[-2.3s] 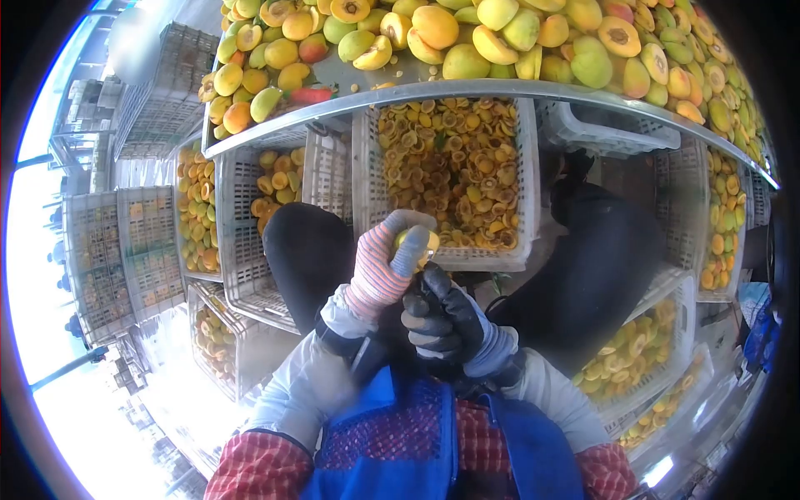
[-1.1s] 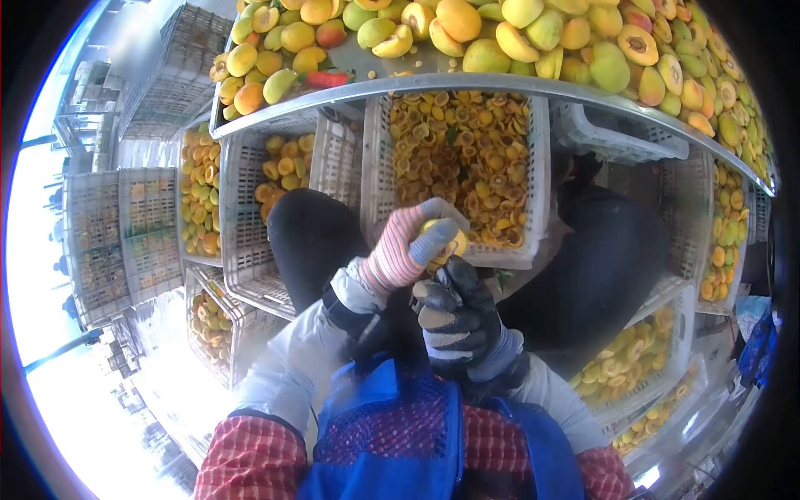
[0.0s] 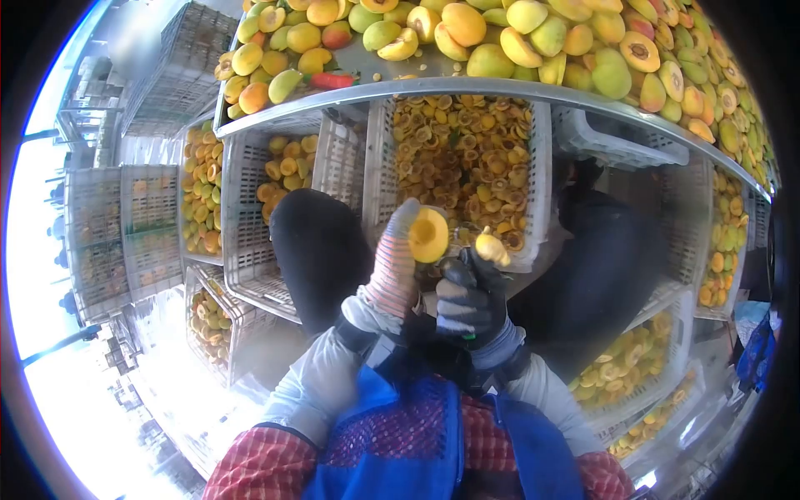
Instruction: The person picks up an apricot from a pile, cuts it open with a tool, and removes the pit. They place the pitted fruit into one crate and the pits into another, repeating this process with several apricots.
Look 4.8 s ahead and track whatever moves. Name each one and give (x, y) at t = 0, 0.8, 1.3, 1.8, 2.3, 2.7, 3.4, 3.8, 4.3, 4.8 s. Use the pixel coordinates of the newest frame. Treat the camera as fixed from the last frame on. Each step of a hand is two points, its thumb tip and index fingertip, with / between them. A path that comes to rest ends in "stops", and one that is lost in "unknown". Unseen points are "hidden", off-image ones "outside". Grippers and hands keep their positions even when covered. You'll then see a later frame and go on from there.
metal pitting tool: (466, 254) (475, 217) (446, 220) (471, 215) (478, 197) (447, 208) (452, 236) (448, 255) (453, 250) (447, 269)
orange-yellow apricot half: (315, 61) (320, 48) (449, 173) hidden hidden hidden hidden hidden hidden hidden
green-yellow apricot half: (381, 35) (381, 35) (381, 35) (381, 35) (377, 35) (442, 187) (460, 207) (457, 222) (454, 226) (444, 229)
left hand: (410, 198)/(440, 217) (334, 58)/(309, 55) (444, 180)/(449, 156) (251, 202)/(241, 195) (398, 40)/(371, 31) (437, 157)/(439, 165) (459, 195)/(468, 203) (455, 202)/(460, 211) (458, 211)/(455, 212) (464, 223)/(466, 214)
right hand: (480, 250)/(472, 281) (478, 222)/(455, 243) (446, 241)/(446, 211) (470, 239)/(460, 231) (481, 216)/(465, 215) (462, 233)/(458, 208) (446, 271)/(442, 250) (453, 275)/(442, 260) (467, 251)/(444, 294) (459, 255)/(448, 291)

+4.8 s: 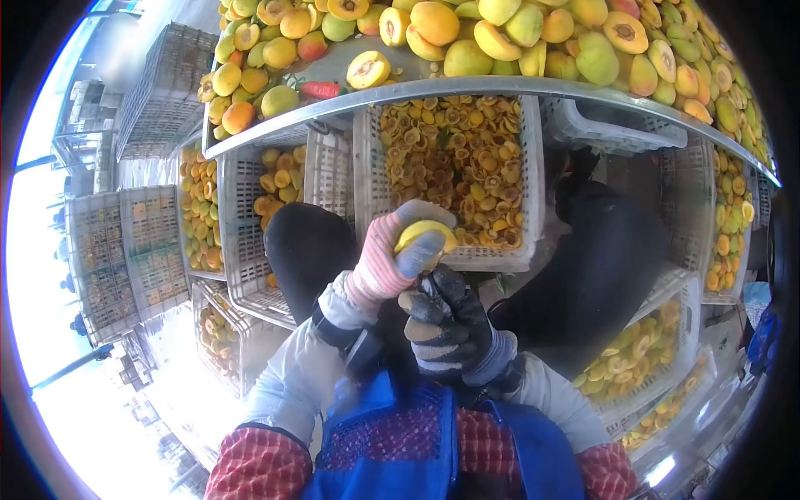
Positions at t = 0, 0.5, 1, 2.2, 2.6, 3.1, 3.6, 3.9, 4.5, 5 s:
metal pitting tool: (429, 282) (459, 255) (443, 224) (417, 260) (430, 263) (428, 259) (432, 287) (418, 281) (443, 269) (456, 231)
green-yellow apricot half: (425, 241) (384, 226) hidden hidden hidden hidden hidden hidden hidden hidden
golden apricot half: (368, 70) (368, 70) (368, 69) (409, 230) (418, 235) (419, 231) (433, 252) (412, 243) (428, 247) hidden
apricot pit with pale flesh: hidden hidden hidden (413, 241) (426, 244) (423, 254) (421, 263) (414, 259) (448, 244) hidden
left hand: (443, 235)/(448, 223) (350, 202)/(383, 204) (375, 69)/(343, 56) (385, 228)/(408, 221) (397, 234)/(413, 220) (432, 222)/(433, 215) (416, 225)/(447, 236) (415, 231)/(418, 221) (409, 218)/(435, 229) (238, 161)/(215, 146)
right hand: (443, 266)/(430, 307) (465, 251)/(456, 288) (446, 236)/(423, 252) (414, 284)/(428, 266) (424, 287)/(440, 253) (444, 284)/(417, 289) (446, 273)/(427, 309) (436, 263)/(420, 303) (465, 257)/(452, 299) (464, 231)/(440, 261)

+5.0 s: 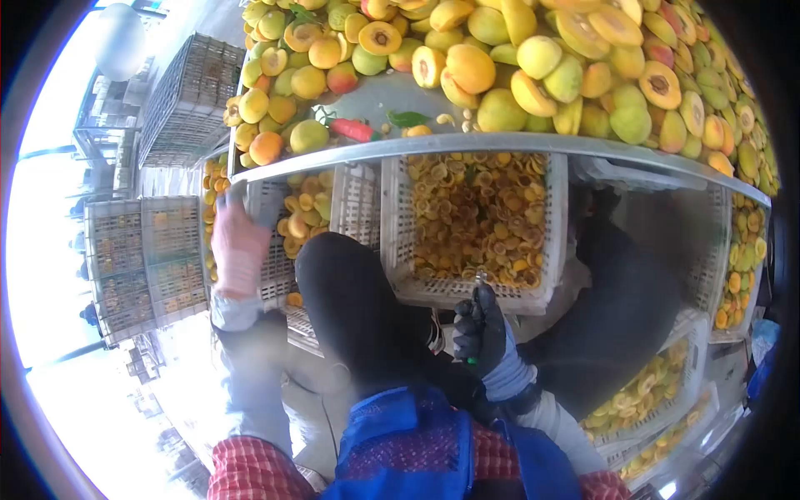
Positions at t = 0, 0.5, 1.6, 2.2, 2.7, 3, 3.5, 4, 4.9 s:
metal pitting tool: (480, 285) (487, 263) (448, 319) (450, 329) (464, 323) (449, 295) (484, 256) (451, 300) (456, 316)
yellow apricot half: hidden hidden (447, 293) (458, 307) (383, 296) hidden hidden hidden hidden
orange apricot half with dark pit: (380, 37) (380, 37) (380, 37) (380, 37) (380, 37) (380, 37) (399, 168) (451, 275) (457, 298)
dark pit with orange flesh: hidden hidden hidden hidden hidden hidden hidden (449, 281) (457, 300)
left hand: (268, 201)/(244, 183) outside (437, 272)/(453, 272) (455, 288)/(466, 287) (355, 287)/(374, 277) (321, 207)/(304, 189) (402, 161)/(397, 146) (422, 260)/(442, 248) (437, 284)/(445, 268)
right hand: (488, 285)/(463, 312) (492, 269)/(468, 285) (442, 339)/(445, 318) (459, 346)/(440, 344) (477, 315)/(461, 350) (462, 299)/(444, 331) (495, 277)/(465, 281) (447, 325)/(463, 290) (448, 340)/(459, 305)

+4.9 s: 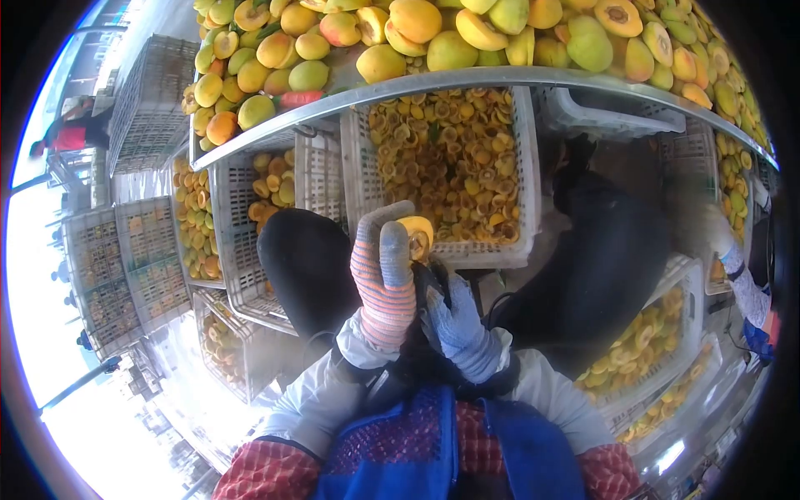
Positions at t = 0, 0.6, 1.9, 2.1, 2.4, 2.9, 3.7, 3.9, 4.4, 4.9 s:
metal pitting tool: (422, 266) (404, 268) (414, 280) (415, 279) (416, 281) (420, 283) (396, 309) (404, 316) (411, 280) (444, 238)
orange apricot half with dark pit: (414, 237) (398, 254) (414, 261) (416, 259) (417, 263) (423, 263) (401, 283) (391, 276) (240, 268) hidden
dark pit with orange flesh: (418, 244) (398, 256) hidden hidden hidden hidden (392, 292) (402, 298) (407, 260) (437, 229)
left hand: (391, 226)/(402, 211) (378, 215)/(415, 229) (419, 236)/(428, 251) (414, 235)/(428, 243) (420, 236)/(429, 251) (426, 243)/(436, 253) (390, 258)/(424, 269) (368, 244)/(414, 252) (233, 262)/(228, 253) (257, 207)/(241, 205)
right hand: (417, 293)/(426, 254) (414, 291)/(410, 268) (412, 301)/(409, 280) (418, 303)/(411, 285) (416, 298)/(411, 281) (420, 294)/(413, 291) (412, 296)/(404, 340) (425, 306)/(416, 353) (430, 269)/(412, 315) (450, 240)/(423, 271)

